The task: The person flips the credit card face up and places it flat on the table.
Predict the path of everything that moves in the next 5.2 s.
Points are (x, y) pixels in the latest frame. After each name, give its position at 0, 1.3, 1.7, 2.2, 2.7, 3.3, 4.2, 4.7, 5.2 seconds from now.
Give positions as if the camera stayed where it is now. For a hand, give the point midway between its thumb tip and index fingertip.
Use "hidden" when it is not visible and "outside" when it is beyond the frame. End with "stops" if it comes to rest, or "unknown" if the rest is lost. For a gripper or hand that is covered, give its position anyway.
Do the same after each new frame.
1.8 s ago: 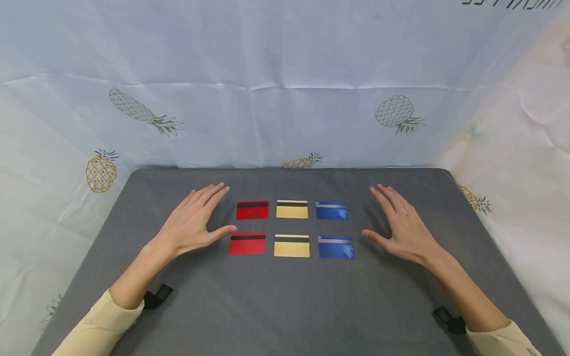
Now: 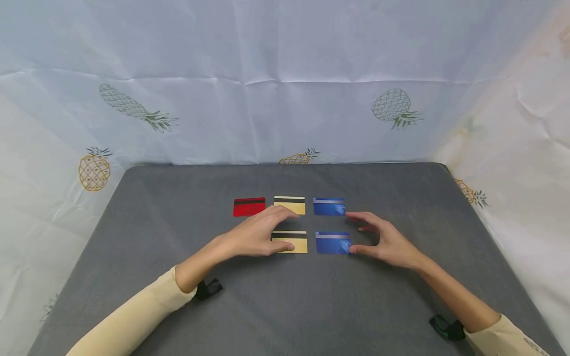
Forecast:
blue VIP card: (333, 243) (333, 243) (333, 243) (333, 243) (334, 242) (336, 241) (338, 234) stops
left hand: (295, 234) (320, 242) (321, 245) (319, 245) (321, 245) (322, 245) (325, 237) stops

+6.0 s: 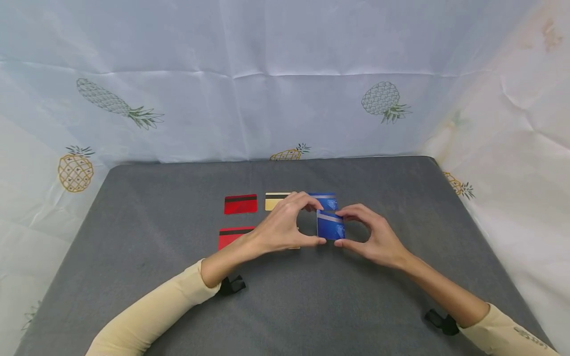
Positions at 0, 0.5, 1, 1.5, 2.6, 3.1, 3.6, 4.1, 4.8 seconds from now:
right hand: (337, 232) (336, 229) (337, 228) (345, 222) (342, 221) (338, 223) stops

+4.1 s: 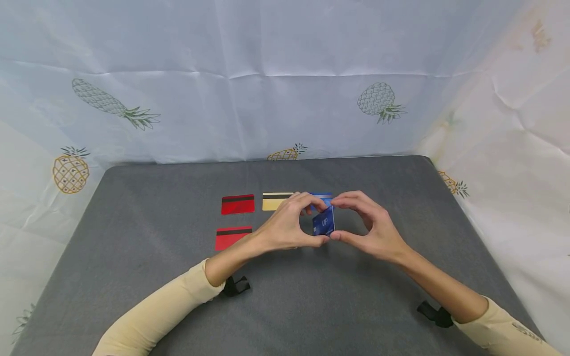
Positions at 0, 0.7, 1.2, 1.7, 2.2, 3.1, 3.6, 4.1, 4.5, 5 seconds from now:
left hand: (327, 226) (325, 226) (325, 225) (323, 226) (321, 226) (320, 224) (316, 224) (314, 224) stops
right hand: (334, 223) (333, 222) (333, 221) (333, 221) (335, 222) (341, 219) (344, 221) stops

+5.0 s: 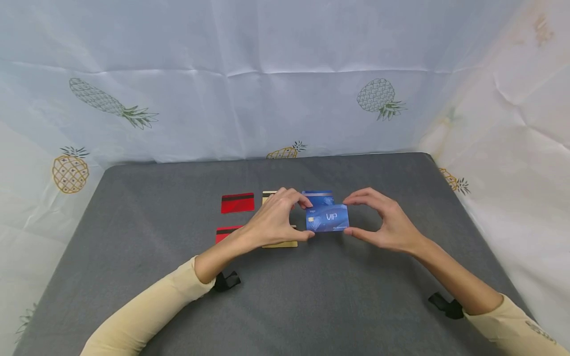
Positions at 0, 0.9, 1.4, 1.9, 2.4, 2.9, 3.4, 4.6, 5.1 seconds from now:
blue VIP card: (327, 219) (323, 233) stops
left hand: (311, 223) (310, 238) (309, 240) (309, 239) (309, 238) (300, 236) (285, 234) (266, 238) (265, 239)
right hand: (347, 221) (340, 236) (337, 239) (338, 238) (338, 237) (329, 235) (314, 234) (293, 237) (292, 239)

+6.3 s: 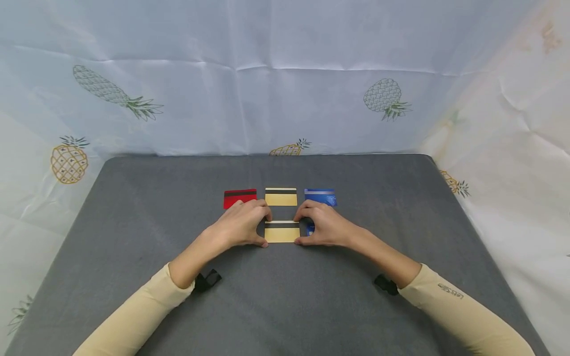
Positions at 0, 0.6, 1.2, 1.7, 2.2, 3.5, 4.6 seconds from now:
gold card with black stripe: (282, 231) (283, 231) (282, 230) (283, 229) (282, 230) (283, 223) (283, 218)
left hand: (268, 237) (268, 237) (268, 235) (269, 233) (270, 234) (271, 227) (278, 221)
right hand: (295, 235) (295, 234) (295, 232) (297, 232) (295, 233) (289, 228) (287, 225)

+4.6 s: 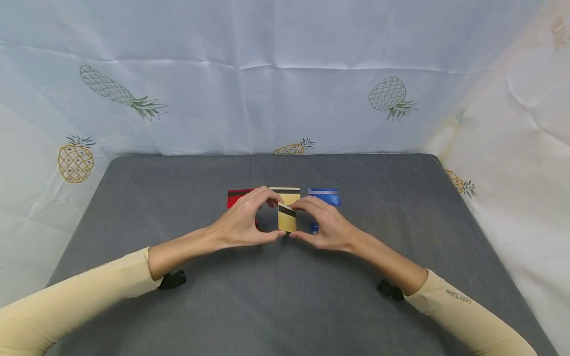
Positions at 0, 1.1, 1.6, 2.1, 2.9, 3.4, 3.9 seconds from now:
right hand: (291, 224) (298, 207) (294, 211) stops

